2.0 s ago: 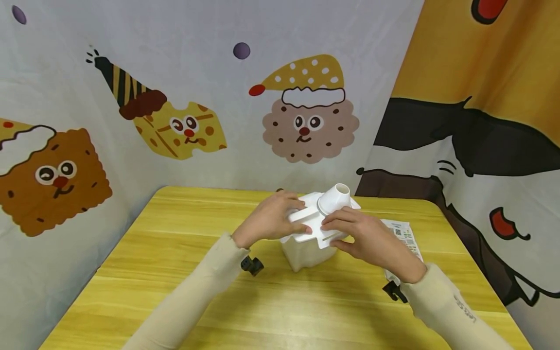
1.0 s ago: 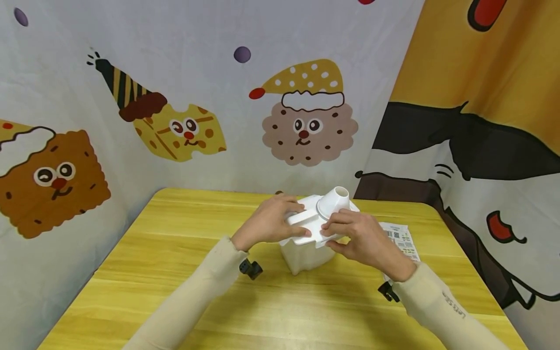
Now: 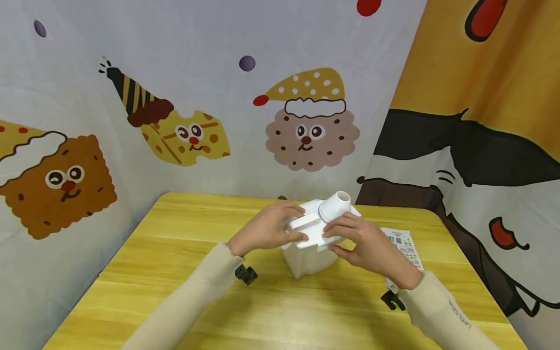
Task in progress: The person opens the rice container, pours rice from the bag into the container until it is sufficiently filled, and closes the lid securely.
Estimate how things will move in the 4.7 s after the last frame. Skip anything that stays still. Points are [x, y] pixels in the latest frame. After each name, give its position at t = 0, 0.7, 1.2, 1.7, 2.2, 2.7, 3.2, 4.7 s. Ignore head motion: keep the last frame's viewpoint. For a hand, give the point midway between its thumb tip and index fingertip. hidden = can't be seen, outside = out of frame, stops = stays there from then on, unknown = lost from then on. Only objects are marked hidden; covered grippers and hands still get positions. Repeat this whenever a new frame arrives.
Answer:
left hand: [308, 229] [302, 229] [297, 236] [295, 240] [296, 241] [296, 241] [301, 233] [309, 239]
right hand: [328, 245] [346, 223] [357, 225] [342, 231] [340, 230] [340, 230] [337, 234] [337, 225]

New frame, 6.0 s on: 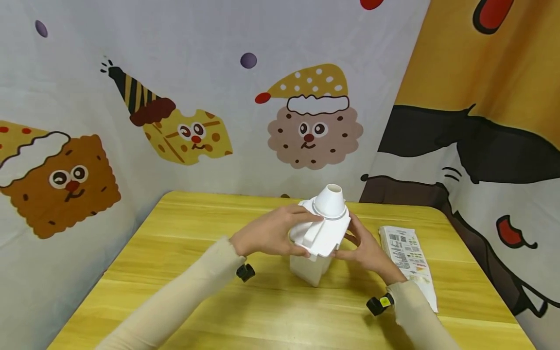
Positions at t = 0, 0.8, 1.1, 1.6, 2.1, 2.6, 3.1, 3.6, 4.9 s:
left hand: [317, 238] [325, 241] [323, 240] [324, 239] [328, 241] [335, 240] [317, 241] [316, 247] [318, 249]
right hand: [338, 230] [338, 229] [341, 231] [341, 240] [340, 237] [342, 236] [342, 245] [339, 246] [346, 239]

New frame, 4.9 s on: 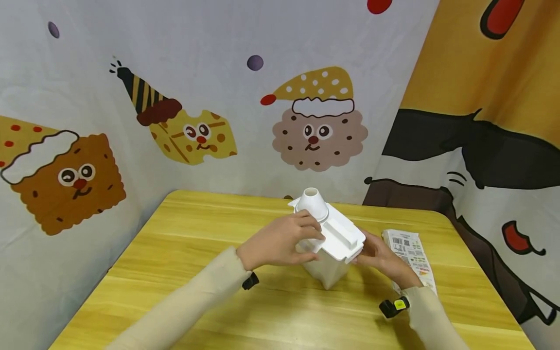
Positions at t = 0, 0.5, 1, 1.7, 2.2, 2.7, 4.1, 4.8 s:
left hand: [322, 251] [317, 247] [318, 247] [319, 247] [320, 247] [319, 247] [312, 204] [308, 211]
right hand: [349, 241] [351, 242] [351, 242] [351, 242] [350, 243] [351, 243] [342, 252] [343, 248]

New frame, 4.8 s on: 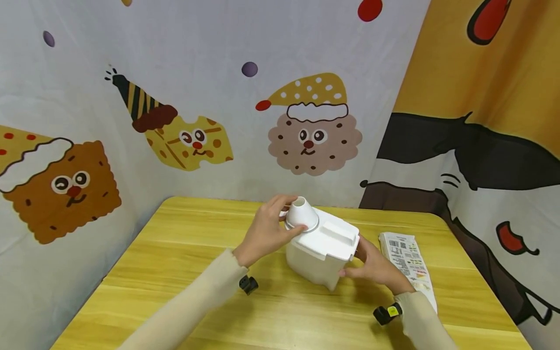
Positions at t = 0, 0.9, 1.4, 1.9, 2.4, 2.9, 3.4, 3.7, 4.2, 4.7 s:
left hand: [304, 215] [304, 208] [305, 210] [304, 214] [303, 220] [302, 216] [304, 219] [304, 223] [309, 232] [308, 232]
right hand: [340, 251] [344, 251] [344, 251] [345, 247] [345, 242] [348, 242] stops

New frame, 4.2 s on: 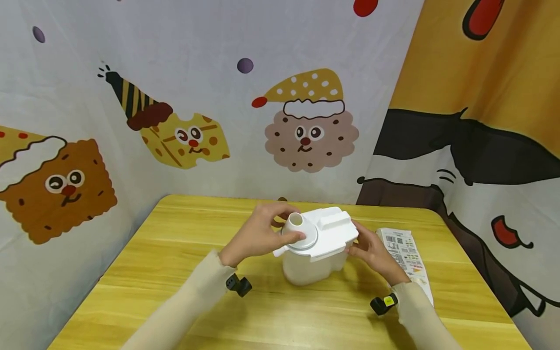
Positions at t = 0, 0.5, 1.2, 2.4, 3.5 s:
left hand: [305, 229] [304, 229] [305, 230] [307, 242] unknown

